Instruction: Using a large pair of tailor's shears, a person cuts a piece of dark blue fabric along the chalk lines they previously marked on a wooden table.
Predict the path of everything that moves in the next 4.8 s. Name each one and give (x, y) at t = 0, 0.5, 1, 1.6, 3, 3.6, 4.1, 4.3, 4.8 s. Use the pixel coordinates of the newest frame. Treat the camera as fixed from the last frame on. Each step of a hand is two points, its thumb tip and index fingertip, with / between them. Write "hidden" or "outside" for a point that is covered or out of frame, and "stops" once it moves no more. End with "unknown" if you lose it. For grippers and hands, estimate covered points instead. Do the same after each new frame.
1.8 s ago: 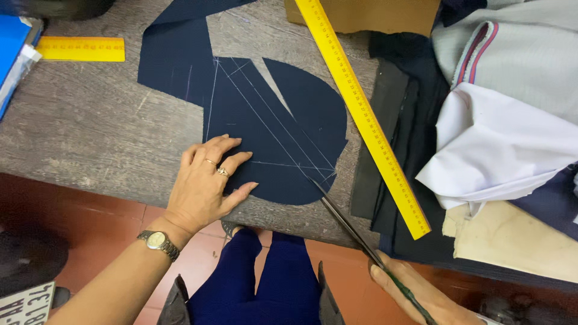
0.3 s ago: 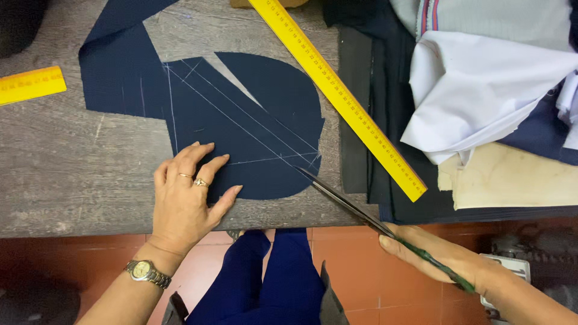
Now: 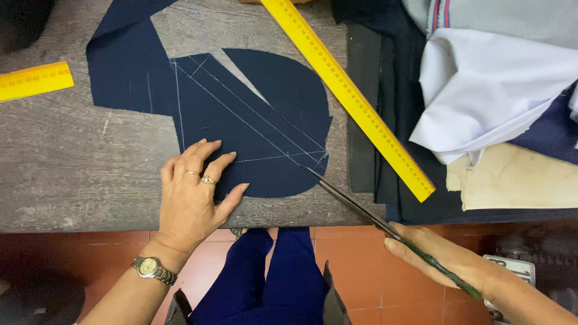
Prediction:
large tailor's shears: (379, 223) (381, 224) (377, 217) (370, 213) (349, 199) (331, 186) (331, 186) (319, 177) (312, 171)
left hand: (245, 183)/(232, 155) (244, 183)/(232, 155) (246, 184)/(232, 156) (246, 184)/(233, 155) (247, 184)/(234, 155) (248, 186)/(231, 154) (229, 173)/(214, 140) (204, 157)/(194, 127) (204, 156)/(194, 127)
right hand: (385, 242)/(399, 256) (383, 242)/(398, 256) (380, 234)/(385, 247) (367, 225)/(376, 242) (350, 218)/(356, 224) (331, 202)/(346, 220) (334, 202)/(334, 217) (313, 190)/(324, 211) (305, 184)/(314, 203)

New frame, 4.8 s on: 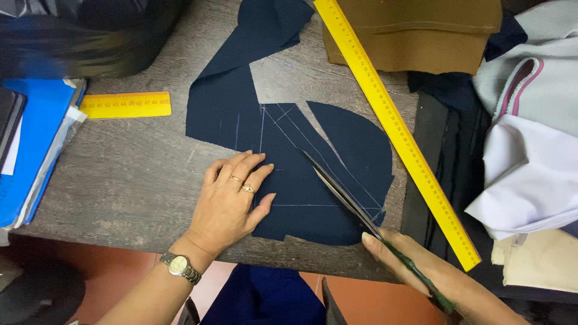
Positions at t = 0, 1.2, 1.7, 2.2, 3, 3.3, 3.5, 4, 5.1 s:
large tailor's shears: (368, 223) (352, 201) (345, 193) (330, 182) (423, 245) (432, 230) (429, 224) (412, 200) (385, 173)
dark blue chalk-marked fabric strip: (324, 162) (324, 162) (324, 162) (324, 162) (324, 162) (318, 162) (292, 168) (280, 204) (296, 191)
large irregular dark blue fabric piece: (263, 144) (263, 144) (263, 144) (263, 144) (229, 67) (236, 80) stops
left hand: (274, 194)/(270, 166) (274, 194)/(269, 164) (274, 194)/(269, 163) (274, 194)/(269, 163) (289, 154)/(303, 129) (316, 179)/(317, 168) (281, 188)/(288, 170) (297, 226)/(280, 224) (301, 198)/(299, 176)
right hand: (363, 235)/(366, 254) (344, 211)/(366, 241) (330, 200)/(367, 234) (317, 188)/(341, 215) (445, 288)/(428, 277) (431, 246)/(441, 273) (433, 242)/(440, 258) (418, 213)/(435, 240) (389, 184)/(406, 200)

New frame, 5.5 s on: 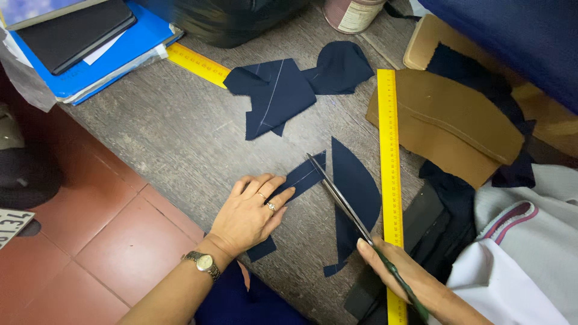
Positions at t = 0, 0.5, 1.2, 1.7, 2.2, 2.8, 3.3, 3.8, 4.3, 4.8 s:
large tailor's shears: (364, 231) (391, 235) (411, 273) (406, 261) (412, 257) (404, 252) (373, 260) (371, 268) (358, 262) (365, 262)
dark blue chalk-marked fabric strip: (281, 191) (281, 191) (281, 191) (281, 191) (281, 191) (269, 188) (248, 166) stops
curved dark blue fabric piece: (356, 194) (356, 194) (350, 197) (338, 164) (292, 64) stops
small dark blue fabric scrap: hidden (330, 159) (330, 166) (345, 171) (361, 175) (367, 178) stops
left hand: (286, 208)/(293, 189) (300, 217)/(298, 200) (321, 159)/(318, 158) (322, 136)/(339, 132) (352, 172)/(356, 169) (252, 150)/(246, 151) (248, 188)/(246, 168) (262, 224)/(269, 201) (263, 228)/(271, 205) (263, 229)/(272, 206)
right hand: (361, 243)/(375, 262) (383, 248)/(395, 272) (411, 293)/(384, 281) (409, 283)/(397, 279) (409, 273)/(393, 265) (406, 276)/(389, 260) (389, 300)/(381, 269) outside/(381, 290) outside/(365, 284) (365, 280)/(360, 269)

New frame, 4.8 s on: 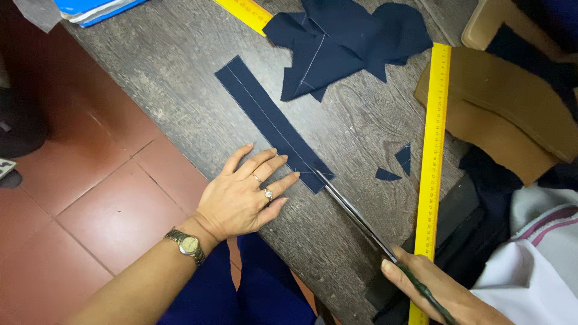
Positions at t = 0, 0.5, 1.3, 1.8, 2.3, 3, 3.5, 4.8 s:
large tailor's shears: (384, 249) (383, 250) (385, 248) (386, 249) (385, 249) (371, 236) (371, 235) (363, 227)
left hand: (286, 200)/(298, 175) (286, 201)/(298, 176) (286, 199)/(298, 177) (286, 199)/(298, 177) (285, 200)/(298, 177) (283, 201)/(297, 176) (286, 204)/(297, 176) (249, 169)/(263, 134)
right hand: (385, 268)/(376, 256) (383, 268)/(387, 268) (414, 321)/(389, 269) (415, 315)/(387, 269) outside/(390, 272) (374, 260)/(361, 243) (396, 312)/(374, 259) (370, 259)/(370, 237)

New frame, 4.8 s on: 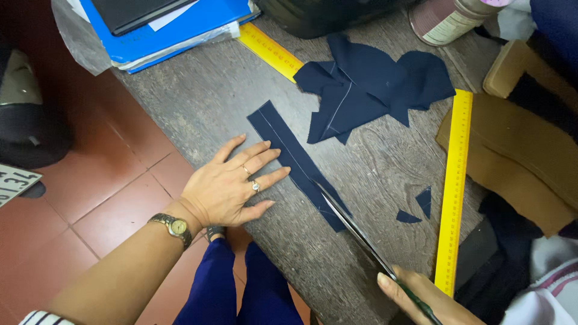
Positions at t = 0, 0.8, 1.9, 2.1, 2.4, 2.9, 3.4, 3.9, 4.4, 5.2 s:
large tailor's shears: (378, 259) (380, 260) (370, 249) (370, 248) (360, 237) (360, 236) (359, 235) (350, 222) stops
left hand: (273, 204)/(288, 170) (273, 204)/(289, 170) (273, 203)/(289, 170) (273, 203)/(287, 167) (273, 204)/(286, 166) (272, 204)/(286, 166) (272, 203)/(285, 165) (273, 204)/(284, 164) (272, 205)/(284, 164) (251, 161)/(258, 130)
right hand: (386, 294)/(386, 270) (385, 290)/(383, 272) (383, 285)/(370, 262) (384, 284)/(373, 262) (380, 303)/(368, 252) (375, 288)/(359, 252) (361, 261)/(359, 248) (364, 264)/(350, 238) (359, 256)/(349, 241) (372, 270)/(353, 240)

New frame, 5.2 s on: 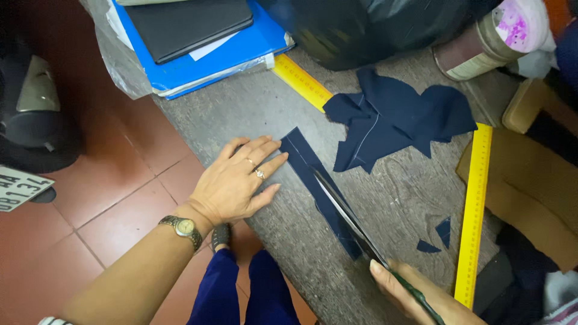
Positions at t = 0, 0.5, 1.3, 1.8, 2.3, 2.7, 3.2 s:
large tailor's shears: (372, 250) (365, 236) (357, 223) (357, 224) (360, 223) (354, 219) (365, 284)
right hand: (394, 298)/(373, 265) (381, 272)/(371, 259) (347, 233)/(357, 251) (348, 237)/(372, 259) (352, 239)/(361, 254) (343, 232)/(366, 250) (370, 317)/(392, 288)

